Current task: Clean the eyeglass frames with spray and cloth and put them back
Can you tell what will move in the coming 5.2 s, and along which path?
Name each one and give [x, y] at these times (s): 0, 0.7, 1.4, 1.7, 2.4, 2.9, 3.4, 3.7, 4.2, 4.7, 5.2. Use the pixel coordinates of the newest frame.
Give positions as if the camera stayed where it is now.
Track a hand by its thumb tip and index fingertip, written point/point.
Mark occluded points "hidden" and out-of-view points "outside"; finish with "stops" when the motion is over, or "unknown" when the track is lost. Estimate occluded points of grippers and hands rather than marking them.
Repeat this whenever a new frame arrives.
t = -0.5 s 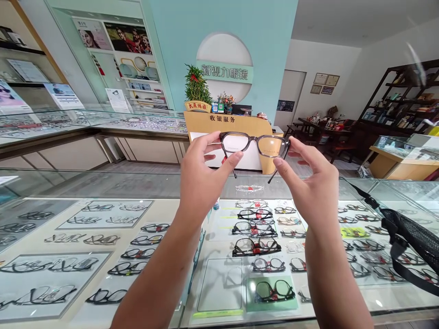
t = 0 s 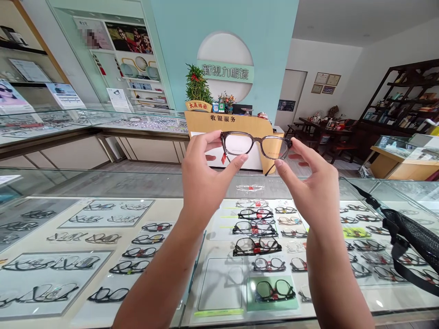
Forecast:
left hand: [243, 156]/[225, 135] [248, 160]/[227, 137] [253, 161]/[230, 136] [249, 159]/[226, 133] [255, 158]/[231, 133] [258, 158]/[230, 135] [259, 158]/[229, 134] [259, 158]/[230, 134] [262, 158]/[231, 134] [260, 157]/[229, 133] [255, 159]/[230, 135]
right hand: [278, 161]/[285, 139] [278, 161]/[286, 138] [276, 162]/[285, 138] [279, 161]/[287, 134] [282, 159]/[287, 132] [295, 158]/[288, 137] [294, 156]/[287, 136] [292, 154]/[288, 133] [294, 151]/[287, 134] [295, 148]/[281, 145] [299, 151]/[286, 138]

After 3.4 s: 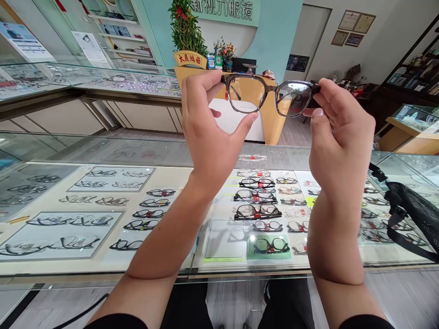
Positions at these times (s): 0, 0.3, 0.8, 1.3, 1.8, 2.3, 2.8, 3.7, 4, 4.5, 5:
dark-framed eyeglasses: [271, 94] [271, 95] [273, 93] [271, 94] [271, 90] [270, 92] [260, 115] [249, 169] [249, 169] [252, 171] [253, 175]
left hand: [265, 115]/[225, 76] [266, 115]/[225, 75] [269, 114]/[227, 74] [267, 112]/[224, 72] [260, 115]/[226, 78] [267, 118]/[228, 71] [251, 138]/[208, 96] [243, 178]/[226, 161] [244, 179]/[227, 160] [246, 180]/[230, 159] [246, 182]/[236, 161]
right hand: [313, 112]/[308, 80] [312, 108]/[310, 75] [318, 103]/[308, 78] [321, 94]/[297, 97] [328, 98]/[306, 83] [323, 94]/[303, 87] [333, 117]/[317, 91] [276, 163]/[269, 161] [276, 164]/[265, 162] [279, 163]/[268, 163] [285, 158]/[287, 170]

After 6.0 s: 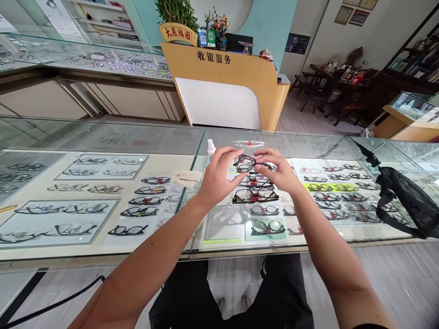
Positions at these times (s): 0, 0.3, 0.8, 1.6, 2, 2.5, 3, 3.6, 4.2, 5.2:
dark-framed eyeglasses: [250, 164] [251, 166] [252, 160] [244, 159] [239, 158] [238, 155] [269, 135] [250, 149] stops
clear-framed eyeglasses: [249, 143] [249, 143] [249, 143] [249, 143] [249, 143] [249, 143] [249, 143] [249, 143] [249, 143] [260, 131]
left hand: [247, 172]/[245, 151] [250, 175]/[246, 152] [248, 172]/[237, 148] [244, 163]/[241, 166] [240, 163]/[236, 163] [237, 161]/[233, 160] [259, 142]/[258, 142] [248, 149]/[248, 147] [250, 145]/[246, 138] [263, 135]/[257, 136]
right hand: [254, 167]/[253, 167] [255, 170]/[254, 171] [256, 166]/[256, 166] [249, 167]/[244, 167] [278, 152]/[276, 148] [283, 150]/[289, 150] [287, 143]/[285, 149] [297, 137]/[290, 147] [296, 139]/[292, 148] [299, 138]/[295, 148]

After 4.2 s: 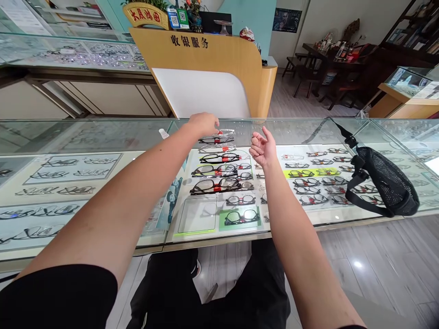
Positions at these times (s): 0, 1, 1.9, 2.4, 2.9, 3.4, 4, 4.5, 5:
clear-framed eyeglasses: [221, 133] [227, 118] [197, 146] [202, 147] stops
left hand: [219, 134]/[217, 127] [227, 122]/[223, 124] [191, 151]/[192, 151] [191, 153]/[193, 155] [193, 155]/[195, 156] [196, 156]/[198, 156] [194, 156]/[198, 156] [193, 154]/[198, 155] [191, 153]/[196, 154]
right hand: [261, 124]/[257, 134] [265, 123]/[259, 134] [224, 146]/[235, 143] [204, 158]/[225, 152] [199, 157]/[217, 152] [190, 160]/[205, 157] [190, 158]/[205, 156] [189, 158]/[204, 156] [189, 159]/[202, 159]

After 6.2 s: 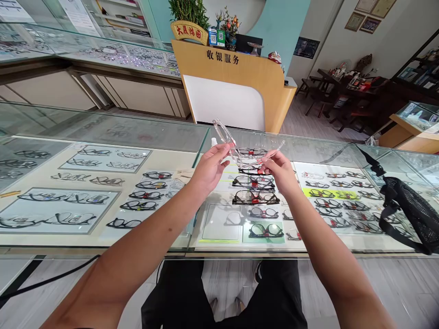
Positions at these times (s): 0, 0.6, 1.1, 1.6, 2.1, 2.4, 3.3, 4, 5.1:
clear-framed eyeglasses: [234, 149] [236, 144] [242, 147] [247, 150] [250, 154] [259, 159] [265, 151] [265, 152] [257, 159]
small white spray bottle: [214, 143] [214, 143] [214, 143] [214, 143] [214, 143] [214, 143] [214, 150] [214, 155] [235, 164]
left hand: [230, 144]/[228, 146] [238, 150]/[233, 150] [240, 154]/[239, 154] [242, 157]/[241, 158] [246, 162]/[245, 161] [256, 169]/[253, 169] [224, 154]/[217, 150] [205, 129]/[224, 164] [240, 153]/[240, 168]
right hand: [261, 158]/[268, 161] [261, 162]/[267, 170] [248, 176]/[251, 173] [260, 167]/[261, 150] [253, 170]/[255, 151] [247, 175]/[241, 164] [259, 162]/[254, 164] [263, 160]/[252, 161] [257, 163]/[245, 167]

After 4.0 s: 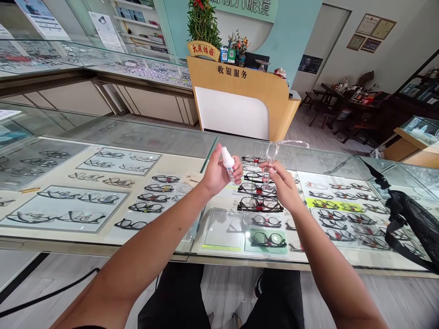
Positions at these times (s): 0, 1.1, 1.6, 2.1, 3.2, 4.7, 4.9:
clear-framed eyeglasses: [272, 161] [264, 167] [268, 164] [272, 162] [271, 163] [271, 164] [265, 165]
small white spray bottle: [228, 163] [247, 171] [250, 174] [221, 153] stops
beige cleaning cloth: [193, 179] [193, 179] [193, 179] [193, 179] [192, 184] [241, 172] [241, 166]
left hand: [218, 139]/[233, 170] [249, 161]/[247, 175] [256, 170]/[251, 182] [227, 159]/[225, 154] [206, 183]/[203, 172] [239, 161]/[243, 161] [238, 154]/[244, 151]
right hand: [269, 168]/[259, 169] [264, 171]/[252, 174] [269, 167]/[258, 170] [273, 164]/[262, 167] [274, 165]/[263, 168] [274, 166]/[262, 171] [266, 170]/[255, 178]

